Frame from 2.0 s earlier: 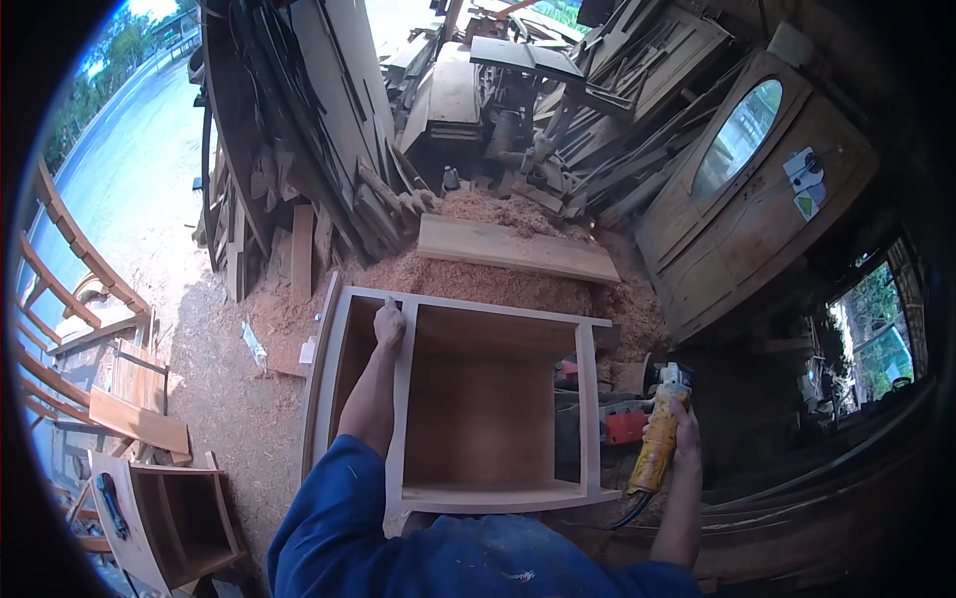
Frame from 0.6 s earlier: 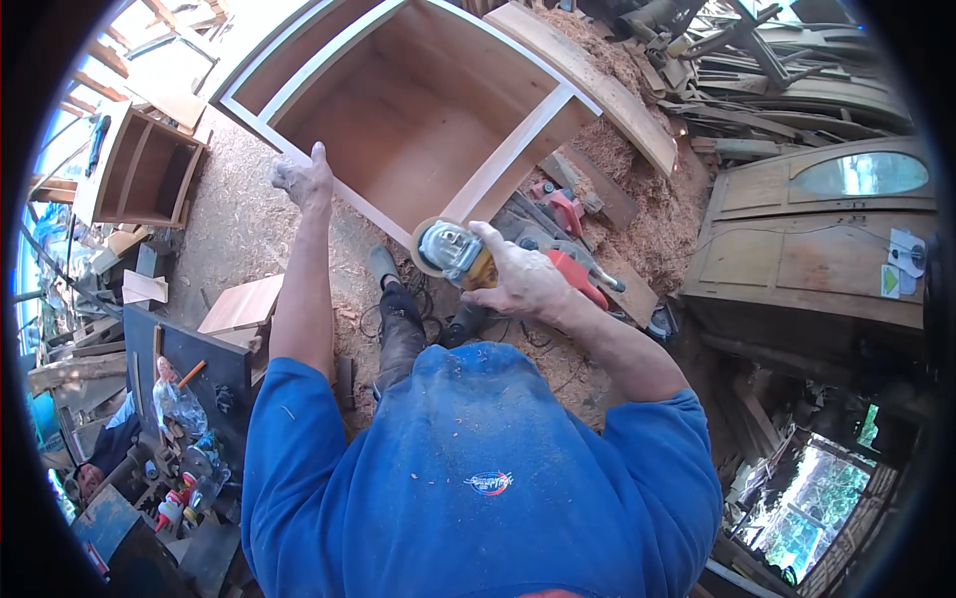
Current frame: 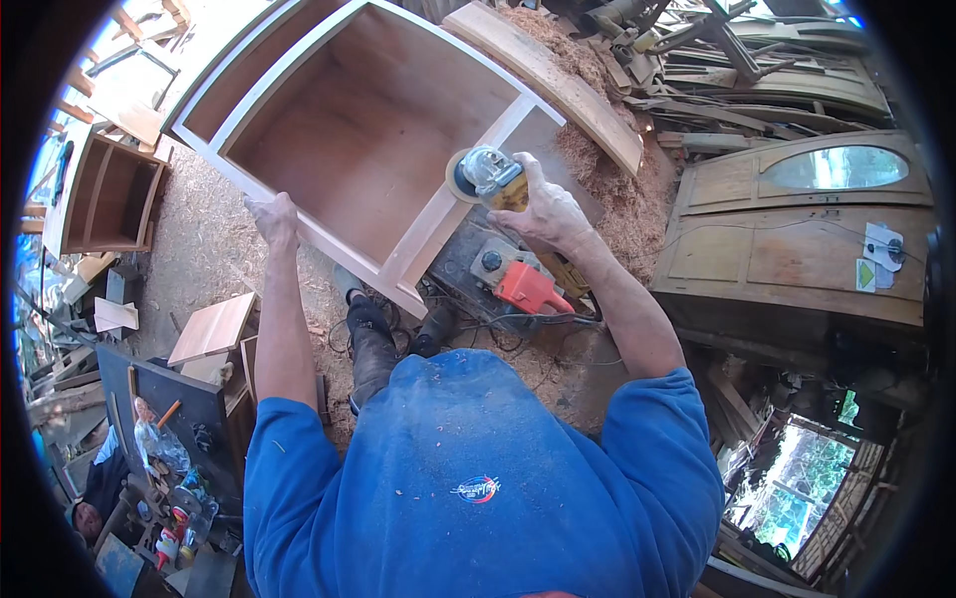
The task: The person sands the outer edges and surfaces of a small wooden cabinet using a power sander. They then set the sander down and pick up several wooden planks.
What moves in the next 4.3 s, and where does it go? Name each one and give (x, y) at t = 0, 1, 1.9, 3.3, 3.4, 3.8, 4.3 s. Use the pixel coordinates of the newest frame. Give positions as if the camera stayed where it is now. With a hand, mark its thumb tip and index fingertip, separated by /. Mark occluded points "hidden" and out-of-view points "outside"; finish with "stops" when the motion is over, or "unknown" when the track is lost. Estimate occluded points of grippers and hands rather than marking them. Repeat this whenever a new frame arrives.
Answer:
yellow power sander: (505, 185) (463, 247) (542, 148) (350, 57) (350, 57) (316, 75) (255, 130)
left hand: (274, 200)/(257, 194) (246, 193)/(240, 209) (267, 189)/(251, 209) (328, 66)/(335, 90) (328, 64)/(333, 87) (292, 85)/(298, 106) (222, 144)/(242, 157)
right hand: (489, 216)/(518, 156) (460, 274)/(464, 196) (521, 157)/(552, 111) (390, 37)/(358, 51) (390, 36)/(358, 49) (359, 54)/(329, 66) (301, 104)/(268, 118)

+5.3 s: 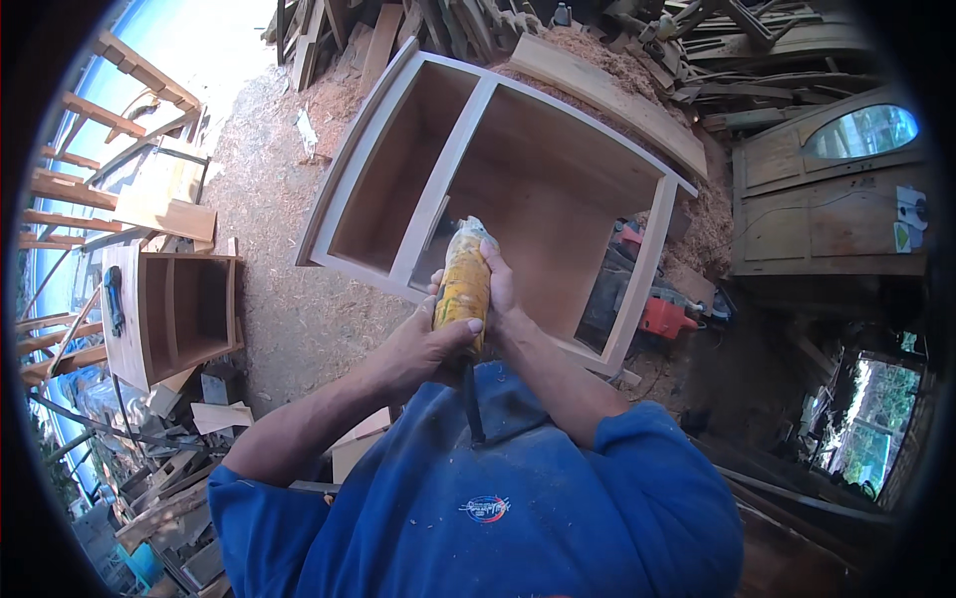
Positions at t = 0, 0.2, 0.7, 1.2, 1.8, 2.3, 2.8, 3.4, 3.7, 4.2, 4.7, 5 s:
yellow power sander: (463, 284) (480, 231) (518, 147) (517, 146) (467, 271) (454, 312) (453, 310) (681, 320) (763, 428) (698, 430) (501, 184) (436, 167)
left hand: (476, 321)/(469, 314) (493, 254)/(486, 258) (534, 164)/(525, 176) (535, 168)/(524, 176) (488, 306)/(471, 296) (472, 350)/(448, 327) (476, 346)/(450, 325) (443, 258)/(411, 225) (428, 273)/(403, 228) (399, 285)/(394, 259) (293, 230)/(295, 220) (291, 250)/(297, 240)
right hand: (488, 240)/(449, 260) (504, 194)/(466, 212) (538, 123)/(503, 137) (537, 121)/(505, 135) (494, 226)/(457, 246) (481, 263)/(443, 283) (477, 266)/(440, 282) (718, 281)/(682, 276) (763, 416)/(799, 413) (702, 405)/(732, 391) (473, 196)/(508, 101) (407, 183)/(449, 106)

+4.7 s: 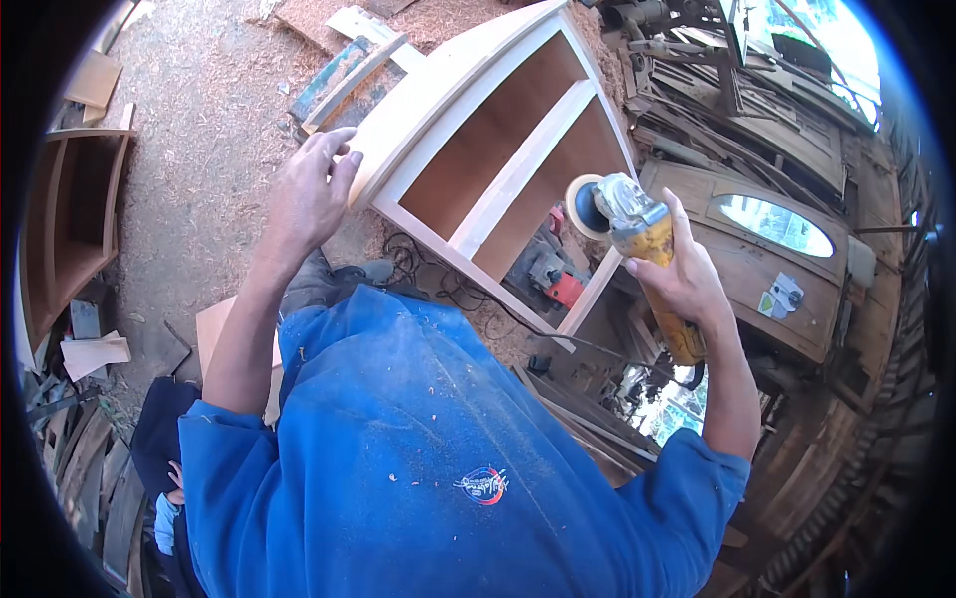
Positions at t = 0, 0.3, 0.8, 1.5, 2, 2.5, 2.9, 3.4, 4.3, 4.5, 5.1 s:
yellow power sander: (653, 262) (633, 232) (634, 366) (539, 448) (410, 486) (267, 502) (257, 495) (253, 496) (284, 517) (283, 508) (283, 508)
left hand: (358, 158)/(348, 136) (353, 188)/(352, 170) (562, 432)/(621, 418) (503, 470)/(513, 437) (364, 454)/(423, 458) (475, 246)/(514, 230) (452, 253)/(478, 237) (455, 269)/(467, 245) (454, 283)/(470, 253) stops
right hand: (639, 263)/(673, 195) (607, 227)/(637, 162) (661, 355)/(633, 325) (563, 466)/(565, 435) (423, 479)/(432, 490) (279, 507)/(280, 506) (270, 500)/(259, 498) (270, 499)/(252, 495) (285, 510)/(262, 513) (347, 515)/(330, 515) (462, 371)/(475, 363)

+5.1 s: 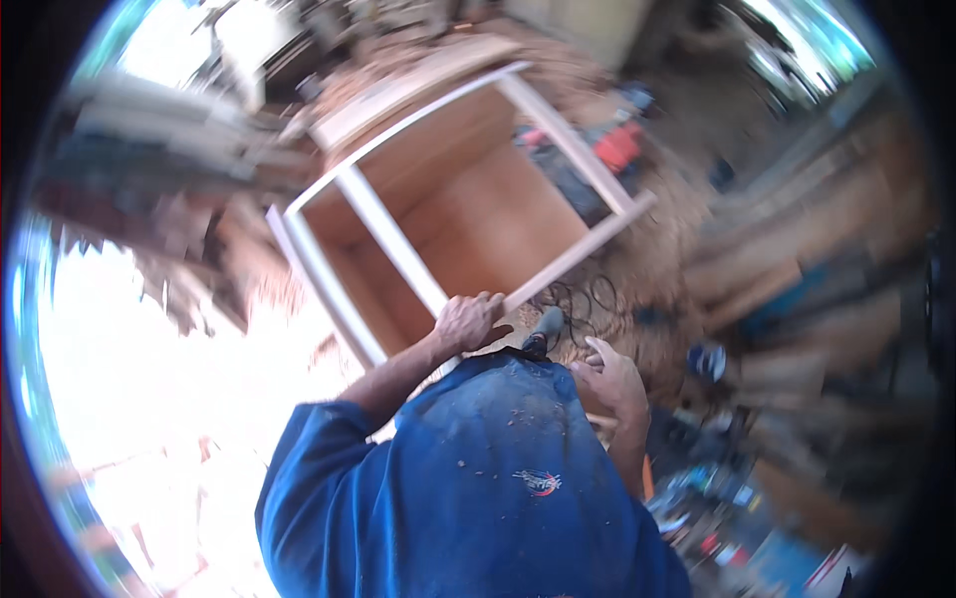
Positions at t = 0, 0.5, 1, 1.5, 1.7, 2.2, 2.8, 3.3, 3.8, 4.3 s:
bundle of wooden planks: hidden (342, 284) (342, 284) (342, 284) (342, 284) (342, 284) (342, 284) (358, 278) (361, 273) (332, 290)
left hand: (513, 330)/(496, 301) (408, 373)/(375, 351) (370, 483)/(372, 487) (273, 405)/(275, 404) (254, 370)/(256, 367) (236, 391)/(236, 390) (235, 333)/(236, 319) (229, 304)/(232, 287) (227, 297)/(231, 283) (257, 293)/(260, 279)
right hand: (576, 367)/(591, 339) (530, 279)/(526, 243) (349, 438)/(346, 406) (288, 393)/(294, 370) (312, 376)/(324, 356) (311, 417)/(333, 419) (306, 303)/(318, 300) (356, 278)/(374, 287) (359, 269)/(380, 286) (336, 290)/(357, 297)

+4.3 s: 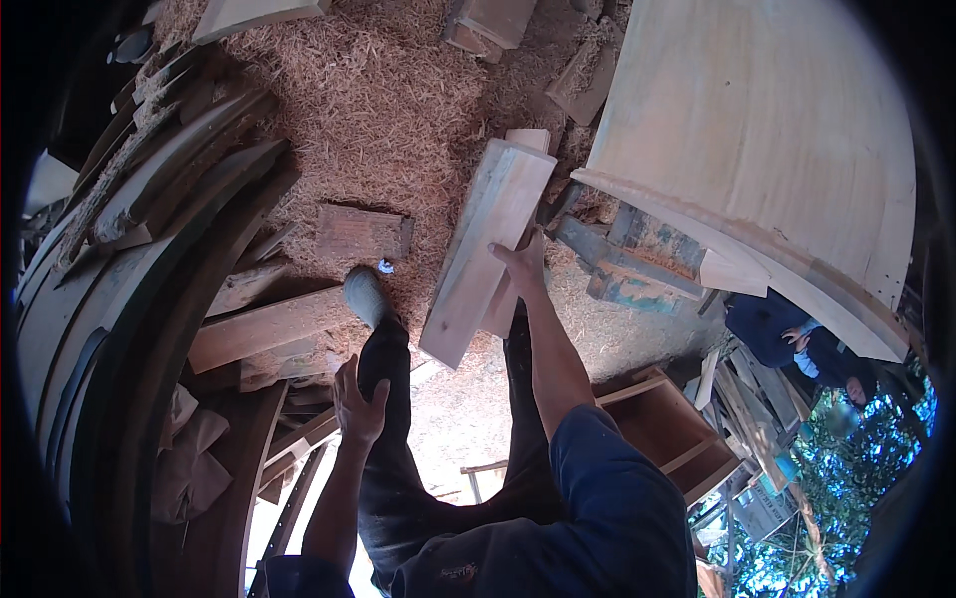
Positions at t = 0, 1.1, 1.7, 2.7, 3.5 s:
bundle of wooden planks: (493, 247) (496, 274) (574, 347) (669, 524) (857, 440)
bundle of pale wooden boards: hidden (438, 257) (355, 314) (875, 357) hidden
left hand: (387, 381)/(357, 354) (432, 269)/(413, 256) (360, 348)/(354, 306) unknown
right hand: (495, 243)/(523, 223) (487, 310)/(494, 278) (584, 412)/(610, 330) (668, 523)/(669, 498) (858, 446)/(857, 427)

